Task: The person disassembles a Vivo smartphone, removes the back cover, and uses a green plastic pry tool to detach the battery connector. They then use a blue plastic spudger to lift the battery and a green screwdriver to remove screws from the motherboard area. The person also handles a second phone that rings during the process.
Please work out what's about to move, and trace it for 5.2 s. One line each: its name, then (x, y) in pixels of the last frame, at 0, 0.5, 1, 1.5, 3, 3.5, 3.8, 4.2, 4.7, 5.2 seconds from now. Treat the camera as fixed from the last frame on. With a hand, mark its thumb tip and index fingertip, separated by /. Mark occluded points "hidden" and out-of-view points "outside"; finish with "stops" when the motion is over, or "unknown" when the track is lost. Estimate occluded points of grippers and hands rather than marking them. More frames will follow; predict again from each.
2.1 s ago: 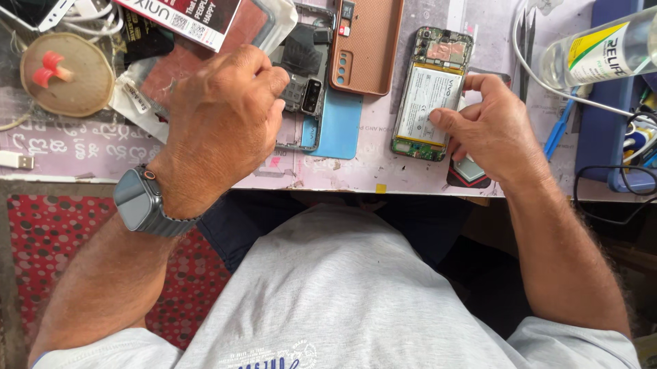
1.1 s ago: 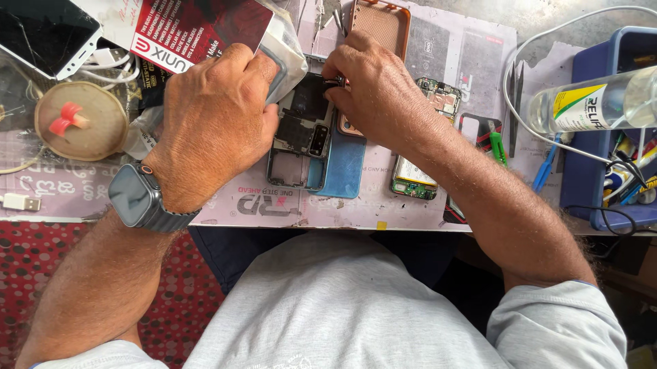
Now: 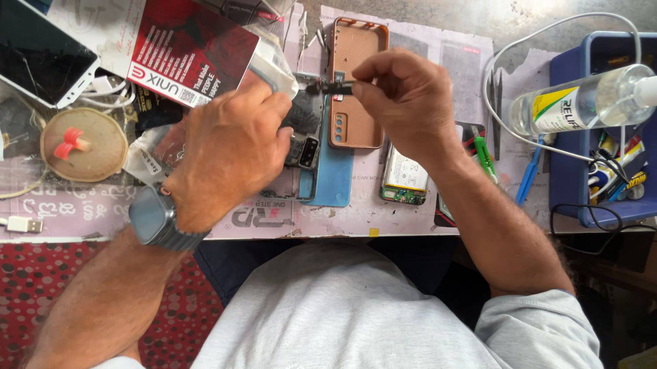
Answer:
small black phone speaker module: (333, 88) (364, 127) (383, 115) (416, 125) (420, 139) (419, 156) (414, 137) (412, 136) (408, 122) (407, 126)
blue toothbrush: (531, 169) (531, 169) (531, 169) (541, 171) (472, 163) (455, 170) (480, 158) (479, 172) (459, 172) (481, 179)
left hand: (292, 130)/(284, 115) (339, 123)/(341, 120) (381, 111)/(386, 108) (407, 116)/(417, 116) (420, 136)/(423, 144) (420, 138)/(424, 145) (413, 131)/(418, 137) (409, 131)/(413, 139) (407, 119)/(415, 122) (402, 118)/(411, 117)
right hand: (357, 89)/(358, 78) (392, 138)/(389, 122) (407, 143)/(409, 129) (525, 192)/(539, 185) (469, 182)/(480, 165) (467, 173)/(479, 155) (470, 178)/(478, 159) (461, 180)/(473, 162) (450, 182)/(464, 163) (466, 190)/(479, 171)

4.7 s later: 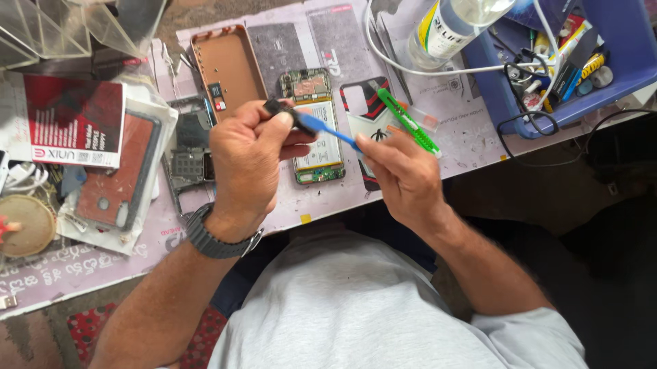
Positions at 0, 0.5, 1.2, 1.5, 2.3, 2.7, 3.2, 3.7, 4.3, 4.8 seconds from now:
small black phone speaker module: (289, 116) (288, 120) (311, 144) (302, 132) (287, 128) (292, 123) (281, 125) (285, 122) (311, 136) (309, 153)
blue toothbrush: (355, 144) (389, 141) (333, 170) (366, 130) (340, 148) (331, 145) (335, 148) (434, 111) (444, 115) (444, 115)
left hand: (286, 114)/(297, 113) (279, 116)/(288, 110) (272, 114)/(337, 121) (272, 120)/(320, 109) (248, 116)/(302, 90) (249, 117)/(305, 90) (233, 115)/(299, 91) (230, 107)/(300, 87) (262, 112)/(323, 101) (296, 133)/(318, 113)
right hand: (362, 155)/(357, 133) (387, 156)/(388, 133) (338, 146)/(336, 134) (360, 145)/(361, 114) (350, 163)/(344, 142) (339, 165)/(334, 142) (345, 166)/(340, 144) (441, 130)/(447, 116) (330, 149)/(326, 119) (320, 155)/(316, 141)

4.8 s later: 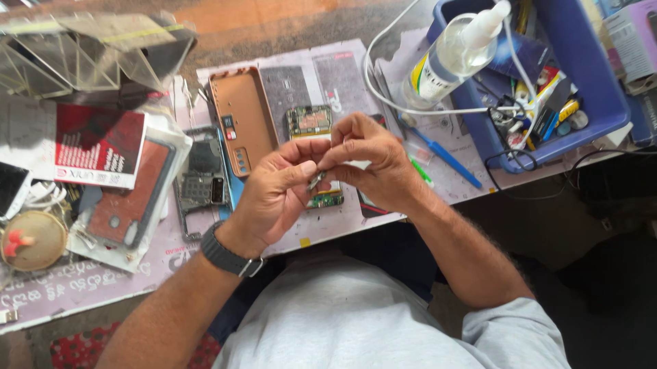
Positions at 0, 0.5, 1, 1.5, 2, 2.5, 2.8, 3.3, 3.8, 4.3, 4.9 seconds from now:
opened Vivo phone with exposed battery: (313, 141) (313, 141) (313, 141) (313, 141) (313, 141) (313, 141) (313, 141) (313, 141) (318, 153) (322, 156) (331, 153)
small black phone speaker module: (317, 177) (331, 179) (332, 204) (325, 201) (327, 200) (329, 200) (329, 201) (328, 199) (328, 199) (333, 204) (345, 196)
left hand: (307, 158)/(327, 142) (317, 176)/(307, 152) (293, 200)/(287, 177) (299, 213)/(301, 200) (306, 216)/(308, 204) (308, 212)/(312, 200) (308, 211)/(312, 202) (310, 213)/(307, 186) (306, 208)/(308, 196) (312, 216)/(310, 187) (333, 185)/(347, 169)
right hand: (326, 180)/(324, 167) (348, 201)/(345, 174) (351, 205)/(351, 196) (347, 206)/(345, 195) (351, 206)/(344, 196) (348, 210)/(348, 194) (346, 210)/(347, 194) (346, 161)/(344, 137) (309, 125)/(329, 106) (325, 145)/(324, 129) (338, 131)/(327, 106)

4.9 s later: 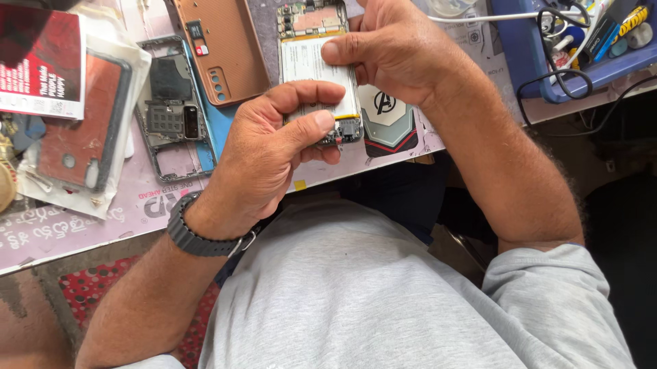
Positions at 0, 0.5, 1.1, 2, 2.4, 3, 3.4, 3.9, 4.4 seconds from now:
opened Vivo phone with exposed battery: (319, 72) (320, 80) (326, 60) (333, 70) (323, 75) (326, 90) (325, 91) (334, 78) (382, 60)
small black phone speaker module: (339, 132) (340, 131) (349, 135) (341, 144) (337, 140) (337, 134) (338, 138) (338, 154) (352, 144)
left hand: (323, 117)/(341, 97) (329, 116)/(345, 97) (343, 135)/(353, 108) (329, 143)/(353, 100) (325, 134)/(343, 94) (320, 119)/(346, 95) (324, 130)/(350, 100) (324, 154)/(345, 88) (328, 156)/(350, 148)
right hand: (328, 46)/(313, 15) (375, 98)/(354, 58) (369, 140)/(366, 75) (359, 135)/(351, 106) (357, 127)/(345, 105) (341, 141)/(344, 123) (345, 144)/(349, 130) (354, 148)/(343, 118) (371, 140)/(362, 121)

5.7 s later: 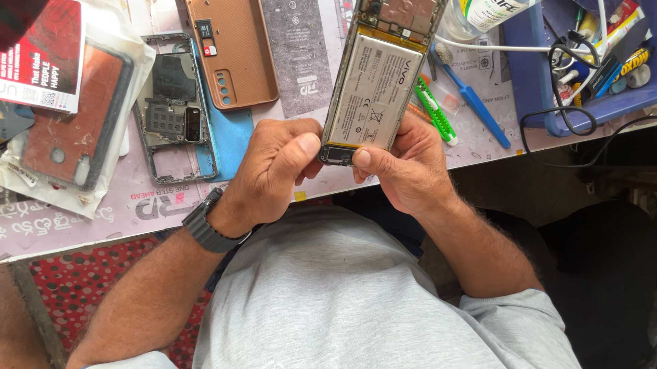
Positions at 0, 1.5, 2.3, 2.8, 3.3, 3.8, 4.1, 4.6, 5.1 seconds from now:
opened Vivo phone with exposed battery: (380, 74) (336, 77) (323, 74) stops
small black phone speaker module: (344, 156) (331, 142) (327, 138) stops
green utility knife: (435, 109) (435, 109) (435, 109) (435, 109) (435, 109) (435, 109) (435, 109) (432, 86) (419, 82)
left hand: (315, 142)/(317, 171) (299, 140)/(291, 114) (316, 159)/(326, 135) (251, 125)/(255, 100) (147, 120)/(139, 94) (214, 124)/(209, 90) (231, 122)/(227, 86) (254, 129)/(258, 90) (317, 153)/(325, 109)
right hand: (364, 156)/(361, 132) (355, 145)/(342, 132) (351, 144)/(366, 93) (325, 137)/(321, 127) (327, 104)/(336, 97) (481, 80)/(494, 74) (470, 96)/(477, 87) (423, 108)/(434, 92) (421, 126)/(426, 116)

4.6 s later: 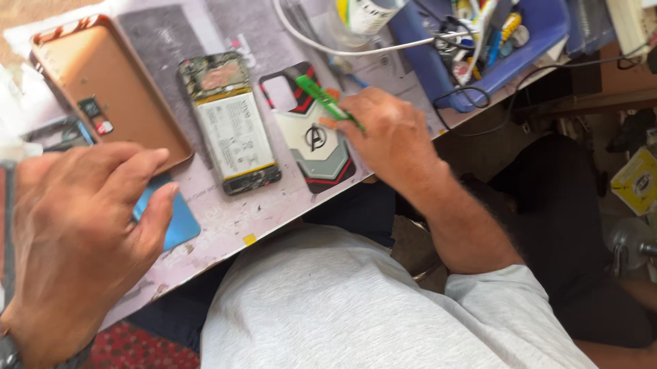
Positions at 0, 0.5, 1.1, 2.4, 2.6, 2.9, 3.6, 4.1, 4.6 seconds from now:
slim yellow-green screwdriver: hidden hidden hidden hidden hidden outside hidden hidden (289, 126)
left hand: (171, 197)/(161, 160) (248, 196)/(240, 153) (249, 189)/(235, 153) (273, 182)/(252, 151) (269, 184)/(249, 154) (264, 184)/(244, 155) (268, 180)/(249, 155) (267, 175)/(247, 150) (97, 220)/(68, 196)
right hand: (334, 122)/(339, 105) (335, 143)/(334, 134) (533, 87)/(550, 76) outside outside outside outside outside (294, 138)/(288, 122)

